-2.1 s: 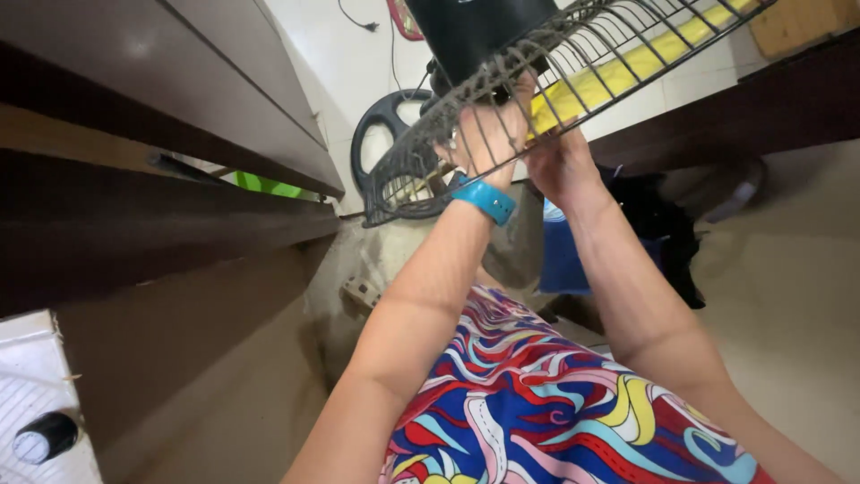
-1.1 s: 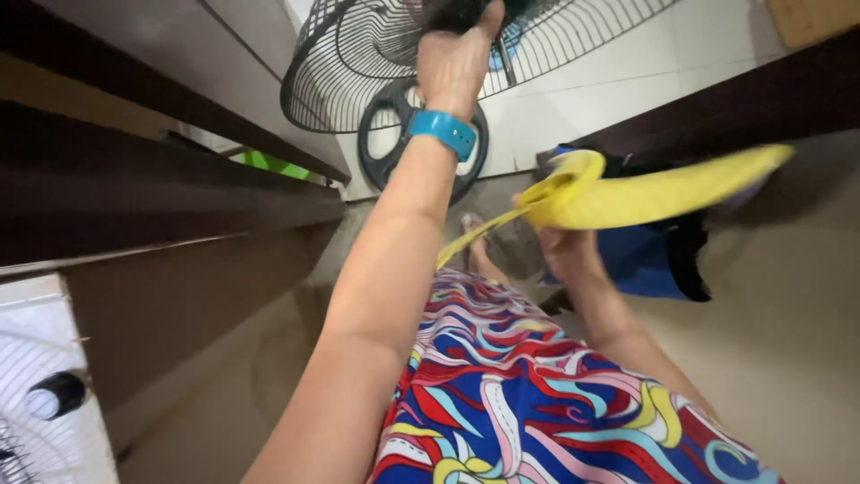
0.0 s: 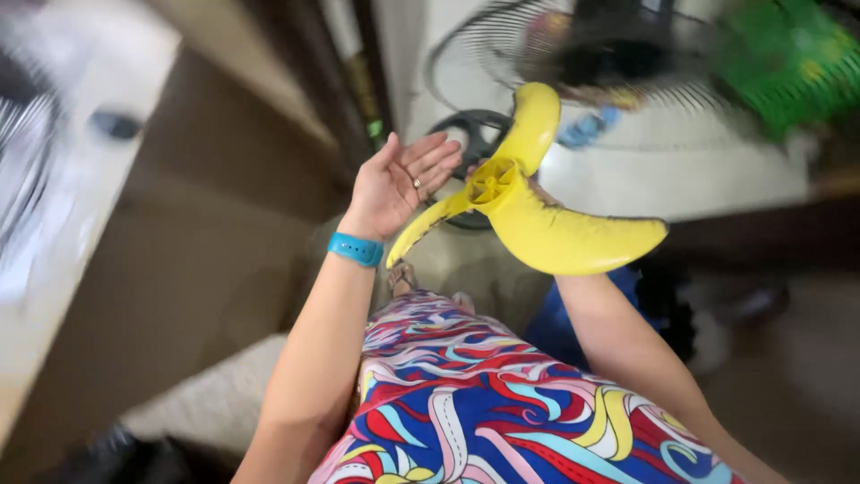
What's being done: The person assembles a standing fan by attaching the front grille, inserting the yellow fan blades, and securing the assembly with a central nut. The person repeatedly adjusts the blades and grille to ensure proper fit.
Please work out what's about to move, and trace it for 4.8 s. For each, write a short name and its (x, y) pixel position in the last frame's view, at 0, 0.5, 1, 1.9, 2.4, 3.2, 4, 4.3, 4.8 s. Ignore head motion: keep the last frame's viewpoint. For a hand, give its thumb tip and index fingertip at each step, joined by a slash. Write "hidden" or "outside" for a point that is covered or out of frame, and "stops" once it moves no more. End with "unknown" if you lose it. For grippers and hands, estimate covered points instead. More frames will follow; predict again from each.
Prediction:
yellow three-blade fan propeller: (496, 186) (302, 174) outside hidden hidden hidden hidden hidden hidden
black standing fan with wire rear grille: (611, 65) (611, 65) (611, 65) (611, 65) (611, 65) (525, 63) (519, 73) (516, 75) (499, 82)
left hand: (394, 130)/(445, 136) (197, 239)/(203, 233) (7, 289)/(18, 281) (381, 106)/(384, 91) (487, 84)/(491, 74) (487, 94)/(495, 77) (484, 105)/(492, 86) (484, 106)/(491, 88) (483, 100)/(481, 81)
right hand: (520, 173)/(493, 166) (295, 185)/(304, 142) outside (470, 100)/(460, 103) (564, 75)/(543, 72) (546, 112)/(542, 91) (543, 121)/(536, 99) (540, 114)/(538, 101) (535, 109)/(541, 94)

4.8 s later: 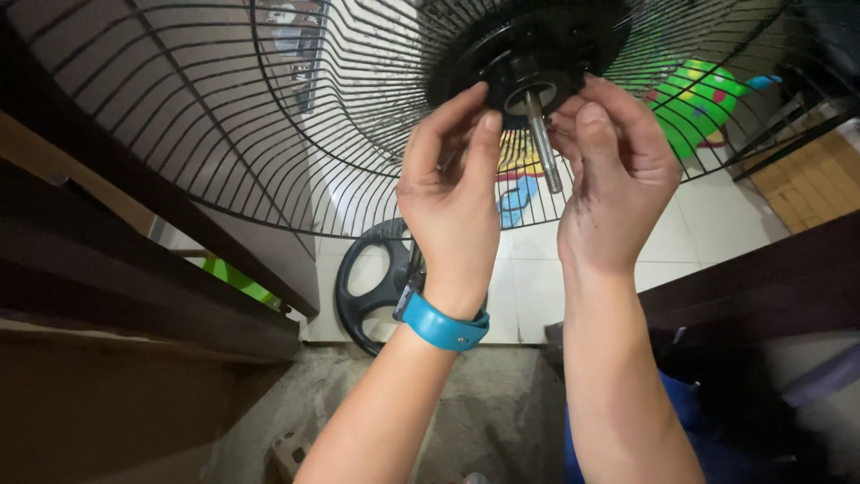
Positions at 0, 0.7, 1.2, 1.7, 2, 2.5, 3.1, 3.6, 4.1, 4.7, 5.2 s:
black standing fan with wire rear grille: (527, 67) (534, 74) (542, 58) (557, 34) (567, 26) (565, 69) (544, 159) (532, 180) (527, 189) (534, 200) (512, 204)
left hand: (493, 122)/(478, 91) (502, 126)/(491, 102) (493, 112)/(494, 92) (511, 101)/(511, 47) (534, 85)/(528, 39) (479, 152)/(515, 107) (524, 97)/(449, 5) (489, 172)/(435, 104) (518, 196)/(448, 129) (522, 197)/(460, 134) (545, 303)/(529, 280)
right hand: (592, 109)/(589, 85) (599, 117)/(596, 98) (606, 116)/(604, 88) (607, 124)/(617, 58) (621, 108)/(628, 47) (544, 124)/(607, 102) (485, 196)/(550, 197) (470, 218)/(522, 220) (491, 234)/(498, 227) (546, 207)/(507, 220) (551, 203)/(508, 214)

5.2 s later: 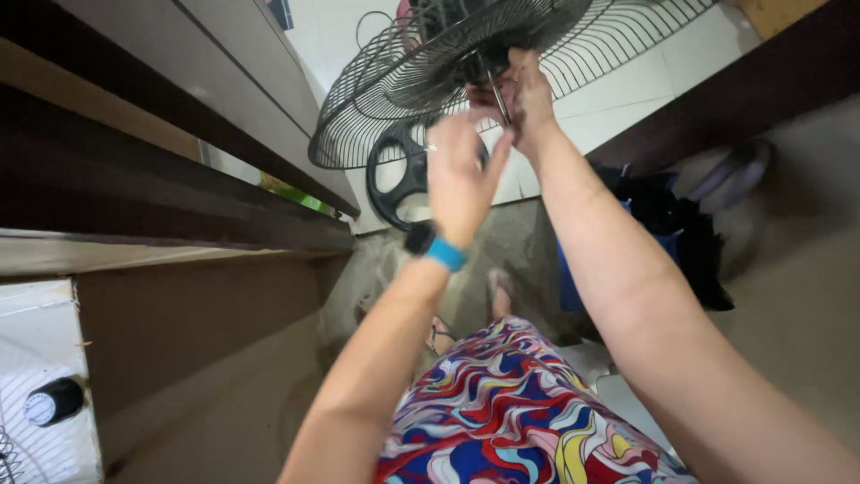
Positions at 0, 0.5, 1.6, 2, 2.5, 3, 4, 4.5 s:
black standing fan with wire rear grille: (484, 56) (478, 77) (465, 80) (468, 70) (476, 63) (463, 45) (472, 75) (482, 71)
left hand: (501, 132)/(486, 118) (482, 89)/(464, 109) (448, 98)/(459, 115) (450, 100)/(458, 115) (342, 196)/(305, 207) (282, 117)/(308, 118) (288, 127)/(307, 124) (271, 115)/(297, 116)
right hand: (518, 47)/(483, 66) (509, 83)/(487, 96) (467, 94)/(499, 105) (484, 86)/(502, 97) (672, 9)/outside outside (460, 146)/(469, 132) (471, 135)/(471, 118)

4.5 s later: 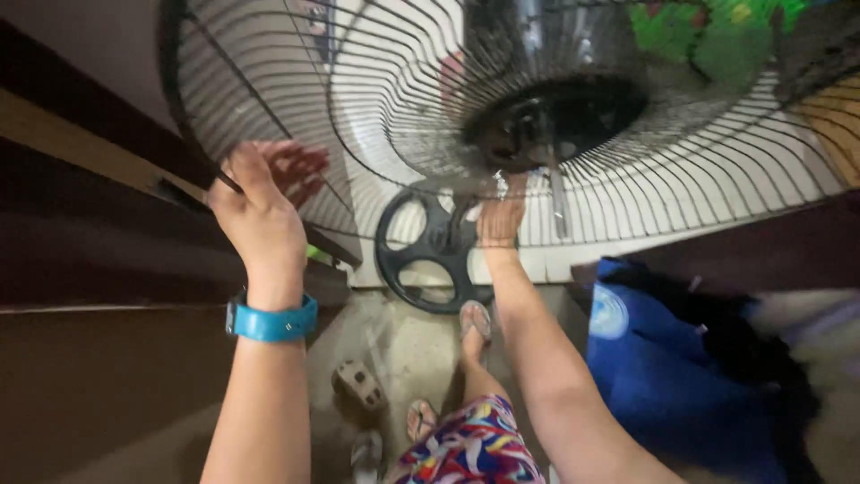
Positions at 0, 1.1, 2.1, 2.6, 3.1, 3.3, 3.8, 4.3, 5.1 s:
black standing fan with wire rear grille: (551, 124) (482, 201) (454, 183) (440, 204) (467, 228) (475, 231) (500, 245) (515, 249) (536, 282)
left hand: (238, 147)/(285, 149) (317, 285)/(361, 250) (313, 297)/(348, 288) (362, 281)/(385, 300) (476, 290)/(477, 258) (479, 293)/(478, 264) (453, 294)/(447, 273) (484, 270)/(491, 261) (495, 294)/(513, 289)
right hand: (509, 191)/(511, 171) outside outside outside (572, 282)/(552, 262) (536, 272)/(511, 271) (562, 277)/(540, 266) (575, 233)/(535, 261) (541, 310)/(577, 323)

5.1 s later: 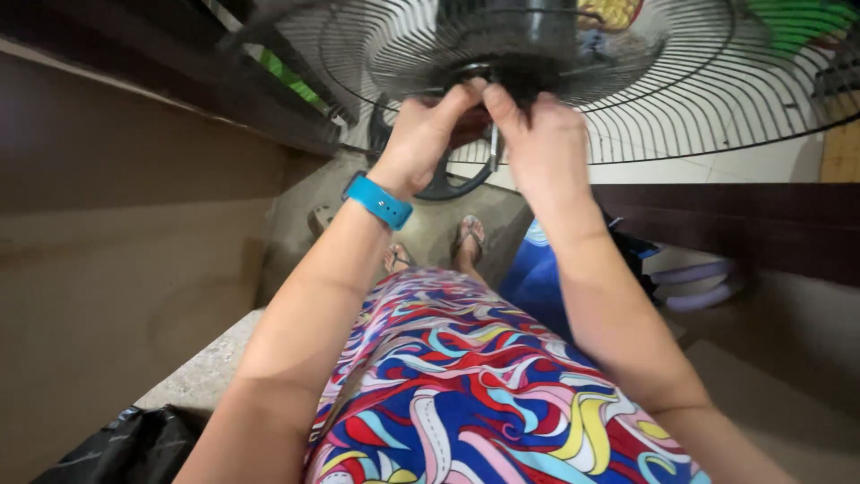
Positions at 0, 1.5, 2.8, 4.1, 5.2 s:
black standing fan with wire rear grille: (500, 74) (503, 81) (508, 66) (491, 79) (511, 36)
left hand: (472, 84)/(484, 99) (484, 83)/(495, 109) (486, 80)/(501, 105) (464, 87)/(488, 102) (412, 102)/(413, 82)
right hand: (497, 89)/(516, 123) (534, 92)/(539, 107) (502, 76)/(516, 111) (519, 81)/(508, 95) (479, 44)/(545, 63)

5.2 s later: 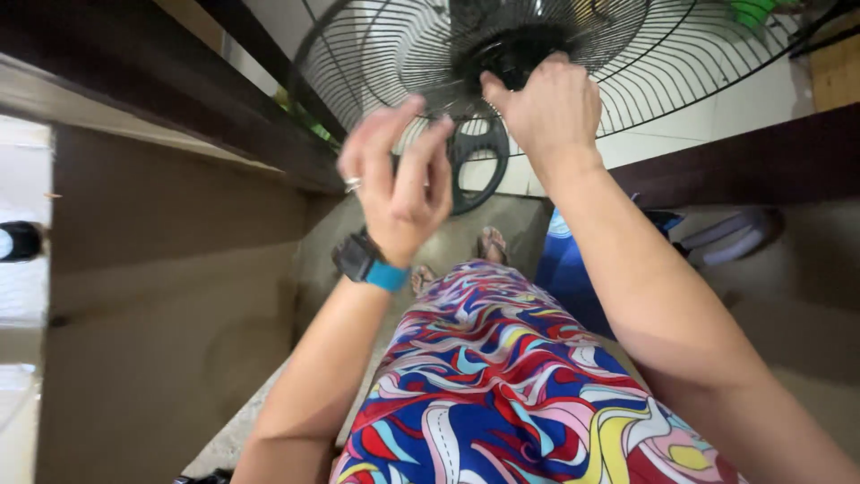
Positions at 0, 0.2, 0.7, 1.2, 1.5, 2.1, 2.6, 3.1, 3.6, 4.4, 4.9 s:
black standing fan with wire rear grille: (511, 62) (515, 56) (516, 49) outside outside outside outside outside outside outside outside
left hand: (435, 139)/(434, 122) (367, 74)/(306, 43) (336, 64)/(326, 47) (470, 73)/(475, 50) outside outside outside outside outside outside outside
right hand: (483, 75)/(546, 81) (490, 70)/(546, 80) (536, 45)/(546, 73) outside/(534, 7) outside outside outside outside outside outside outside

